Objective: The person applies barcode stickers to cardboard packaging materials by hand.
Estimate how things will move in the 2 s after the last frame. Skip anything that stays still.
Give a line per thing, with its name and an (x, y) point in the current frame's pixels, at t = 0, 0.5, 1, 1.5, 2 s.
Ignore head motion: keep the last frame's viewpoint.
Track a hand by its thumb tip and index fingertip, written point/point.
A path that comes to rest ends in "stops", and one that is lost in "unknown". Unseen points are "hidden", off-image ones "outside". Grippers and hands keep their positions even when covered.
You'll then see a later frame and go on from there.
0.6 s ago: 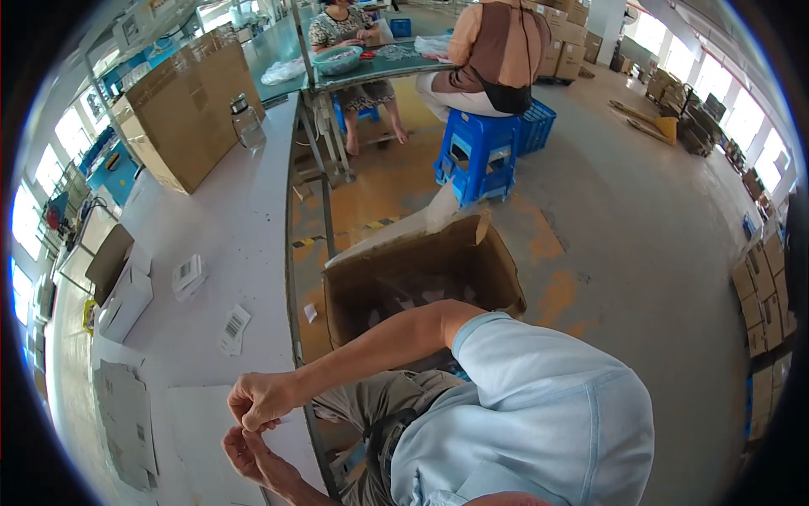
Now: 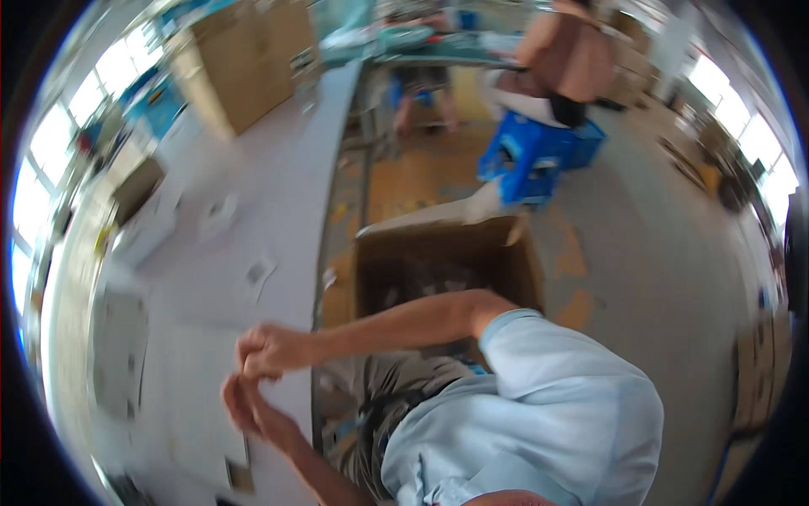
left hand: (245, 379)/(241, 373) (235, 382)/(237, 376) (233, 386)/(239, 385) (235, 391)/(241, 390) (245, 395)/(246, 392)
right hand: (251, 370)/(249, 373) (242, 368)/(246, 375) (243, 375)/(246, 379) (243, 384)/(246, 387) (243, 385)/(245, 388)

